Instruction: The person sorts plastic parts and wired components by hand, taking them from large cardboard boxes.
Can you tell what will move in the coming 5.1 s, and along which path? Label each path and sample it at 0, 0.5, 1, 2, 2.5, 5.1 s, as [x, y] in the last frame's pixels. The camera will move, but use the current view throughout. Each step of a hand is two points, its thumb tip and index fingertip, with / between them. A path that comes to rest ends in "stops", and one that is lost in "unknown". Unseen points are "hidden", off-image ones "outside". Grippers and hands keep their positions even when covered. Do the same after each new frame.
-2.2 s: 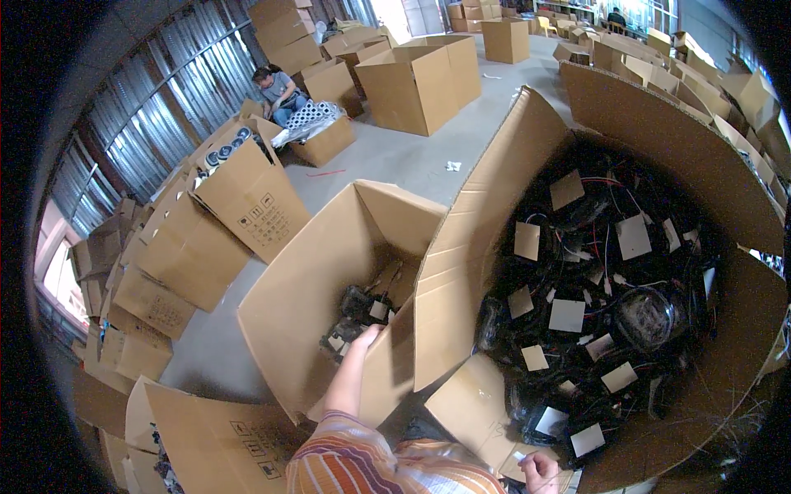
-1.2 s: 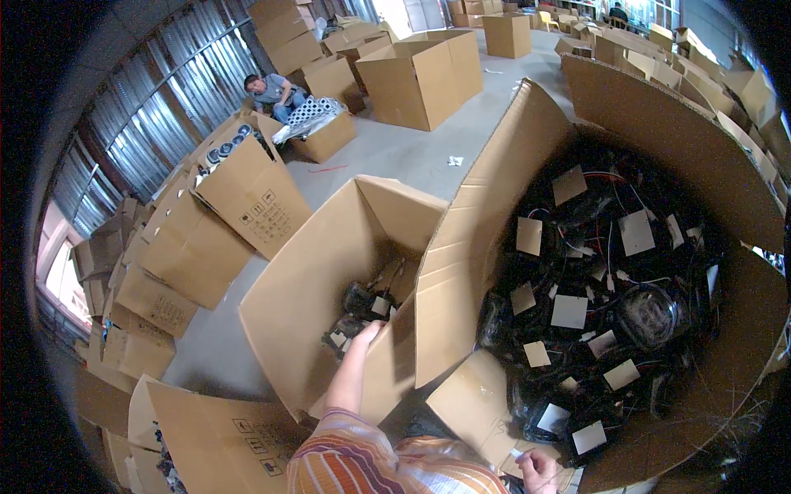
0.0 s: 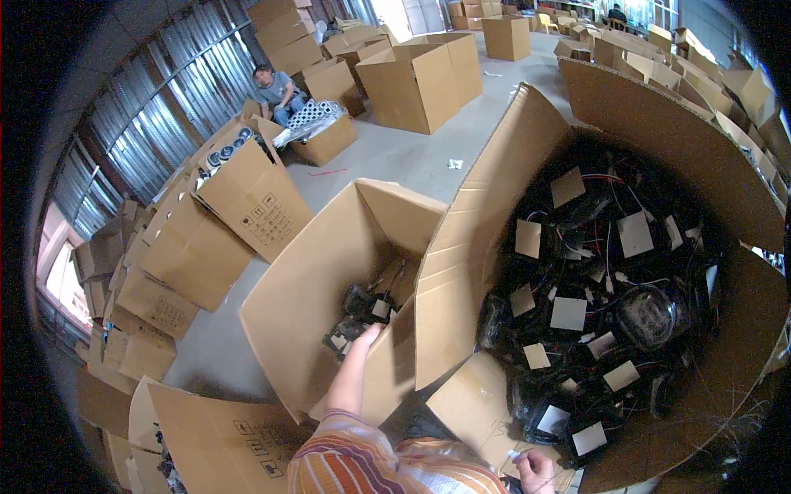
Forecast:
white test plug with cable: [514, 454] [512, 454] [512, 455] [511, 453] [506, 456] [498, 459]

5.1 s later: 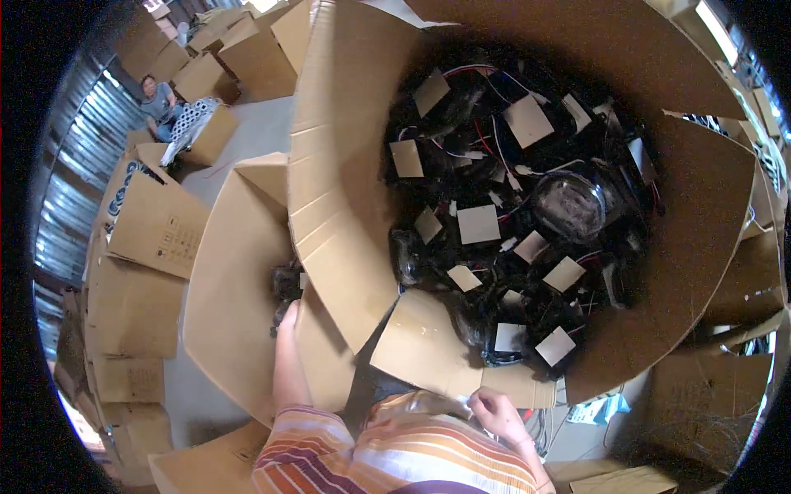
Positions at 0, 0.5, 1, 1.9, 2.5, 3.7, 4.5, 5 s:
black headlight with wires: [478, 225] [478, 225] [478, 225] [478, 225] [481, 227] [461, 355] [460, 348] [460, 348]
right hand: [474, 401]/[473, 404] [475, 404]/[473, 405] [480, 397]/[478, 402] [483, 398]/[482, 400] [482, 400]/[483, 397] [480, 396]/[480, 394] [482, 394]/[484, 385] [481, 394]/[479, 391]

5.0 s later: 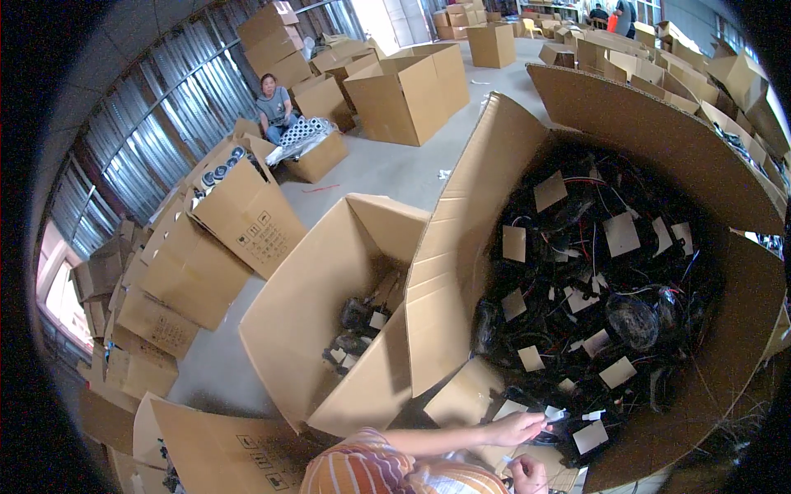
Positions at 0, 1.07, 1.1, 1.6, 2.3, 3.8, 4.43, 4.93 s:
black headlight with wires: [512, 415] [511, 414] [511, 414] [511, 413] [525, 410] [535, 415] [543, 416] [542, 412]
white test plug with cable: [507, 461] [506, 460] [506, 460] [506, 459] [517, 464] [553, 491] [560, 470] [555, 470]
left hand: [543, 427]/[547, 429] [540, 432]/[537, 431] [540, 432]/[537, 431] [541, 430]/[544, 431] [531, 433]/[535, 433] [525, 439]/[537, 434] [520, 442]/[530, 441] [519, 442]/[530, 440]
right hand: [511, 462]/[510, 460] [509, 463]/[509, 459] [508, 463]/[509, 460] [508, 463]/[513, 457] [526, 469]/[521, 472] outside [564, 475]/[556, 478] [562, 475]/[555, 479]

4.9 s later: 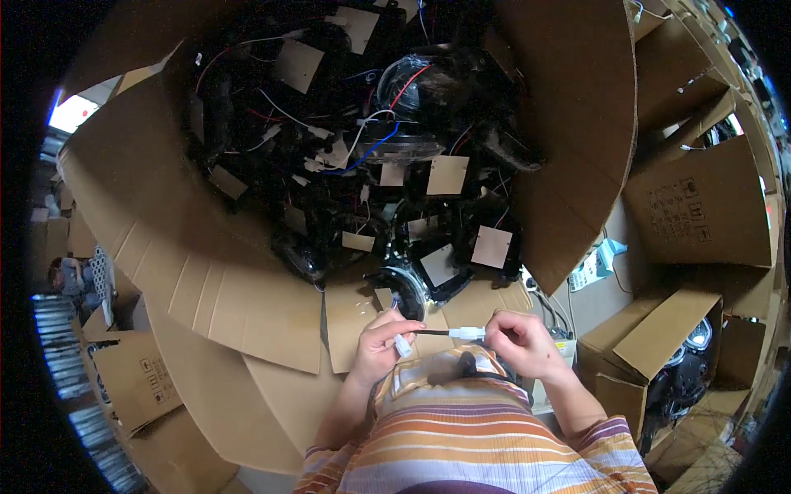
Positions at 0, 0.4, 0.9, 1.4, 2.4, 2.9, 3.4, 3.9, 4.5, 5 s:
black headlight with wires: [400, 293] [375, 321] [208, 395] hidden hidden hidden hidden hidden hidden hidden
black headlight with wires: [399, 147] [399, 147] [399, 147] [399, 147] [429, 185] [452, 270] [378, 316] [370, 305] [392, 327] [391, 324]
white test plug with cable: [477, 333] [490, 333] [467, 354] [478, 350] [501, 351] [548, 386] [450, 389] [434, 357] [446, 370] [457, 360]
left hand: [415, 337]/[421, 327] [305, 373]/[308, 360] [147, 408]/[152, 403] [216, 380]/[217, 374] [473, 188]/[457, 177] [419, 259]/[422, 260] [400, 314]/[394, 284] [416, 336]/[419, 306] [426, 398]/[438, 405] [431, 383]/[443, 390]
right hand: [489, 334]/[489, 339] [502, 335]/[499, 343] [480, 356]/[479, 358] [491, 353]/[490, 355] [517, 352]/[513, 355] [559, 385]/[558, 388] [468, 386]/[469, 387] [450, 357]/[451, 358] [463, 365]/[464, 367] [477, 358]/[478, 358]

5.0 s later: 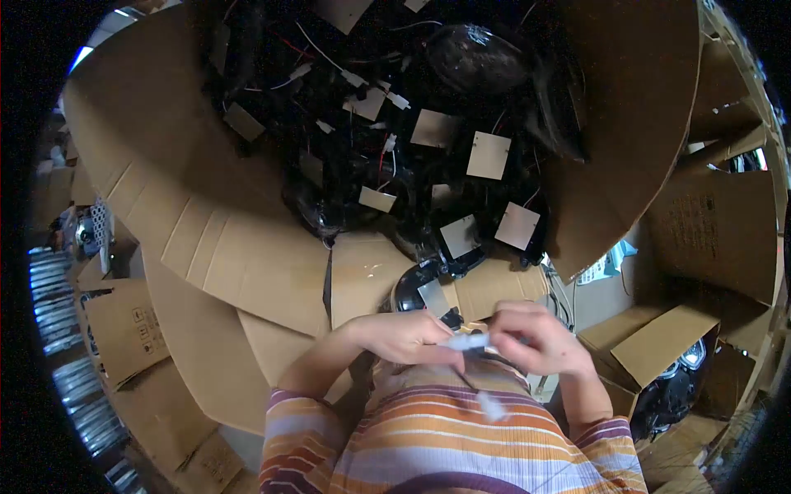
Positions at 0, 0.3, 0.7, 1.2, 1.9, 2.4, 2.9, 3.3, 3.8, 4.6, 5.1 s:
black headlight with wires: [426, 295] [419, 281] [425, 268] [414, 267] [291, 319] [216, 332] hidden hidden hidden hidden hidden
black headlight with wires: [230, 49] [230, 49] [230, 49] [230, 49] [230, 49] [230, 49] [230, 49] [233, 54] [277, 70] [399, 280] [409, 280]
white test plug with cable: [480, 341] [516, 341] [497, 339] [498, 329] [512, 314] [477, 321] [464, 325] [472, 326] [479, 329] [447, 346] [465, 325]
left hand: [449, 363]/[458, 371] [420, 327]/[438, 320] [422, 329]/[439, 320] [425, 327]/[437, 317] [161, 405]/[156, 378] [188, 326]/[195, 327] [224, 322]/[228, 320] [237, 41]/[226, 34] [254, 34]/[259, 32] [390, 270]/[405, 257] [414, 309]/[425, 304]
right hand: [501, 341]/[501, 342] [533, 342]/[531, 344] [514, 341]/[512, 343] [515, 332]/[518, 332] [522, 321]/[519, 322] [490, 336]/[483, 327] [473, 328]/[474, 327] [481, 328]/[486, 329] [486, 330]/[491, 328] [466, 350]/[464, 346] [477, 328]/[476, 326]

